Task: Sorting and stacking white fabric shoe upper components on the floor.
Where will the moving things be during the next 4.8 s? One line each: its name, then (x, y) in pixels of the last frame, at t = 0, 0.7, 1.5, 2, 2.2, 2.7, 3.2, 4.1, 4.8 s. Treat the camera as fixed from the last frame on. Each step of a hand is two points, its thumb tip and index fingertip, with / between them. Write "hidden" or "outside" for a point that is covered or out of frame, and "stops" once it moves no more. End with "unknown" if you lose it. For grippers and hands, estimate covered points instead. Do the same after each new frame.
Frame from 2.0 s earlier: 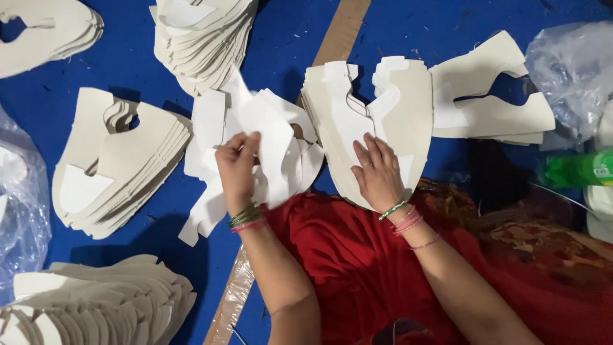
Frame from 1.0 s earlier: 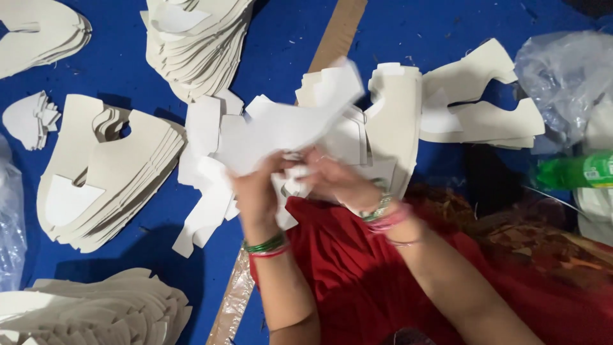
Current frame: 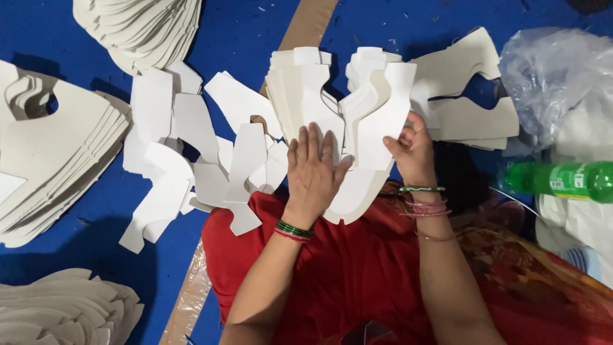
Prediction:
left hand: (349, 163)/(326, 132) (352, 191)/(339, 130) (341, 161)/(339, 134) (341, 160)/(340, 134) (342, 161)/(340, 135) (343, 162)/(342, 135) (345, 161)/(343, 135) (356, 156)/(353, 130) (357, 162)/(348, 132)
right hand: (385, 138)/(400, 111) (381, 142)/(396, 115) (377, 141)/(409, 108) (381, 151)/(385, 127) (377, 153)/(381, 131) (380, 153)/(384, 129) (380, 155)/(384, 132) (373, 153)/(377, 131) (365, 150)/(371, 122)

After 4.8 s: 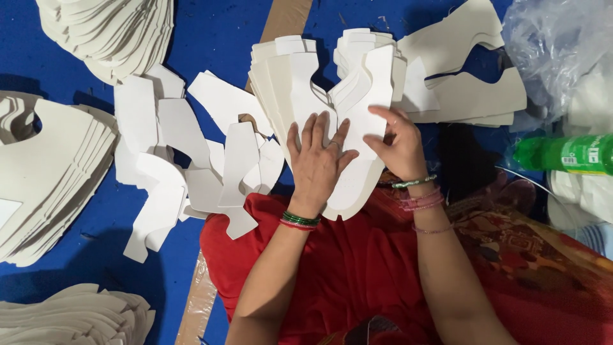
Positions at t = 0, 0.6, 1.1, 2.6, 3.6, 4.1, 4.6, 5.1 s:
white fabric side panel: (369, 103) (371, 113) (372, 113) (365, 105) (389, 93) (389, 93) hidden hidden
beige shoe upper with white toe patch: (445, 50) (445, 50) (445, 50) (445, 50) (456, 45) outside (387, 103) (380, 100)
white fabric side panel: (239, 161) (239, 161) (239, 161) (239, 161) (239, 161) (239, 161) (239, 161) (255, 135)
right hand: (365, 138)/(370, 108) (382, 82)/(393, 59) (391, 83)/(398, 73) (370, 110)/(390, 84) (430, 109)/(439, 115) outside (390, 149)/(401, 120) (336, 178)/(340, 140)

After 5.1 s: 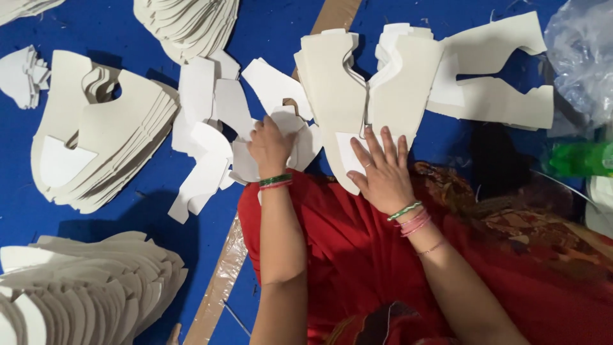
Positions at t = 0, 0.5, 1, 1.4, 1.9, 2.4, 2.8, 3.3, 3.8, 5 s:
beige shoe upper with white toe patch: (393, 101) (391, 105) (393, 112) (393, 112) (393, 112) (393, 112) (393, 112) (393, 111) (397, 106) (375, 110)
white fabric side panel: (283, 127) (265, 104) (355, 182) (364, 117) (340, 99) (341, 104) (342, 104) (341, 102) (345, 96) (345, 105)
left hand: (295, 133)/(268, 116) (294, 117)/(243, 96) (352, 169)/(352, 140) (359, 135)/(352, 116) (344, 119)/(331, 118) (345, 120)/(332, 119) (346, 123)/(332, 123) (337, 114)/(329, 106) (338, 111)/(330, 99) (336, 73)/(322, 53)
right hand: (351, 172)/(356, 136) (371, 157)/(373, 141) (377, 174)/(361, 157) (378, 135)/(396, 99) (361, 169)/(360, 154) (359, 170)/(359, 155) (360, 171)/(357, 145) (361, 175)/(354, 149) (358, 172)/(353, 146) (360, 177)/(357, 151)

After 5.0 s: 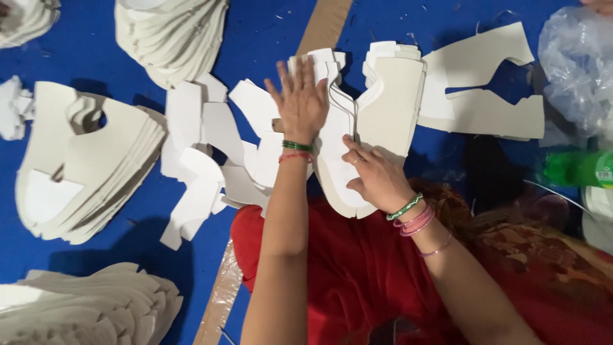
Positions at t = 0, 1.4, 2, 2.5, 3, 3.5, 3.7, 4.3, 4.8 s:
white fabric side panel: (332, 120) (311, 120) stops
white fabric side panel: hidden (257, 166) (215, 216) (357, 136) (252, 209) (381, 121) (356, 127) (347, 131) (353, 124)
white fabric side panel: hidden hidden (262, 174) (157, 182) (195, 146) stops
left hand: (326, 80)/(310, 59) (255, 126)/(247, 124) (225, 161)/(223, 139) (107, 208)/(87, 195) (317, 133)/(325, 116) (348, 175)/(345, 167) (346, 180)/(346, 169) (345, 189)/(351, 184) (350, 177)/(355, 169)
right hand: (353, 187)/(348, 161) (344, 187)/(339, 159) (339, 160)/(303, 143) (384, 111)/(382, 104) (348, 183)/(330, 183) (417, 130)/(435, 108) (391, 141)/(398, 126) (387, 134)/(397, 121) (387, 132)/(397, 120)

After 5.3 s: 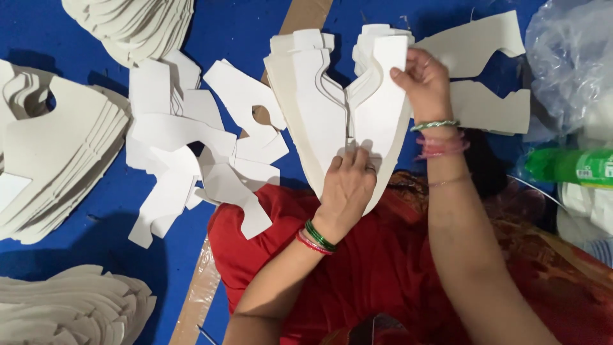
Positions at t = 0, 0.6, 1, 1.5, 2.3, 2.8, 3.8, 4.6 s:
white fabric side panel: (379, 101) (377, 103) (371, 112) (380, 107) (380, 107) (380, 107) hidden hidden
beige shoe upper with white toe patch: (465, 53) (465, 53) (465, 53) (452, 43) (446, 42) (448, 35) (425, 75) (361, 112)
white fabric side panel: (239, 92) (239, 92) (239, 92) (239, 92) (239, 92) (239, 92) (239, 92) (211, 84)
left hand: (361, 173)/(363, 167) (358, 178)/(362, 170) (356, 172)/(359, 167) (349, 165)/(351, 158) (350, 165)/(358, 153) (350, 163)/(361, 149) (322, 140)/(319, 89) (230, 94)/(226, 60)
right hand: (392, 74)/(398, 57) (397, 69)/(405, 52) (382, 66)/(391, 47) (440, 102)/(436, 107) (450, 95)/(449, 106) (452, 86)/(471, 104) (428, 99)/(470, 61) (309, 184)/(327, 140)

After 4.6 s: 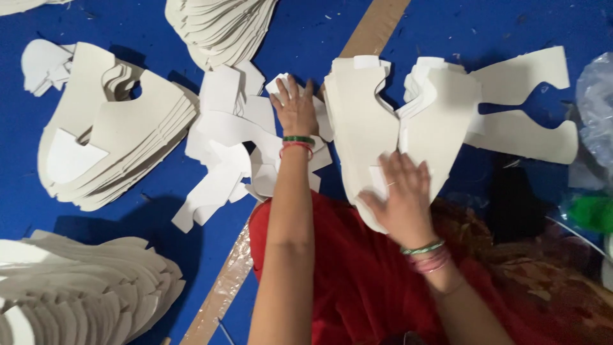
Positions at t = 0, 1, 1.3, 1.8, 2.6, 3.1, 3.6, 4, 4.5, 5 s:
beige shoe upper with white toe patch: (426, 129) (451, 129) stops
white fabric side panel: (292, 98) (399, 188) (418, 190) (418, 190) (221, 131) (379, 104) (392, 112) (396, 114) (398, 113) (391, 116)
white fabric side panel: hidden hidden hidden hidden (342, 163) (294, 146) stops
left hand: (303, 108)/(306, 80) (381, 172)/(379, 164) (399, 174)/(399, 165) (404, 180)/(399, 169) (219, 134)/(186, 129) (372, 129)/(341, 98) (387, 139)/(376, 118) (388, 140)/(378, 119) (388, 139)/(379, 117) (380, 135)/(369, 125)
right hand: (365, 190)/(388, 153) (396, 183)/(401, 156) (404, 174)/(406, 161) (401, 178)/(403, 155) (346, 199)/(363, 152) (397, 180)/(411, 161) (393, 185)/(403, 166) (392, 185)/(401, 166) (392, 185)/(398, 166) (391, 187)/(396, 168)

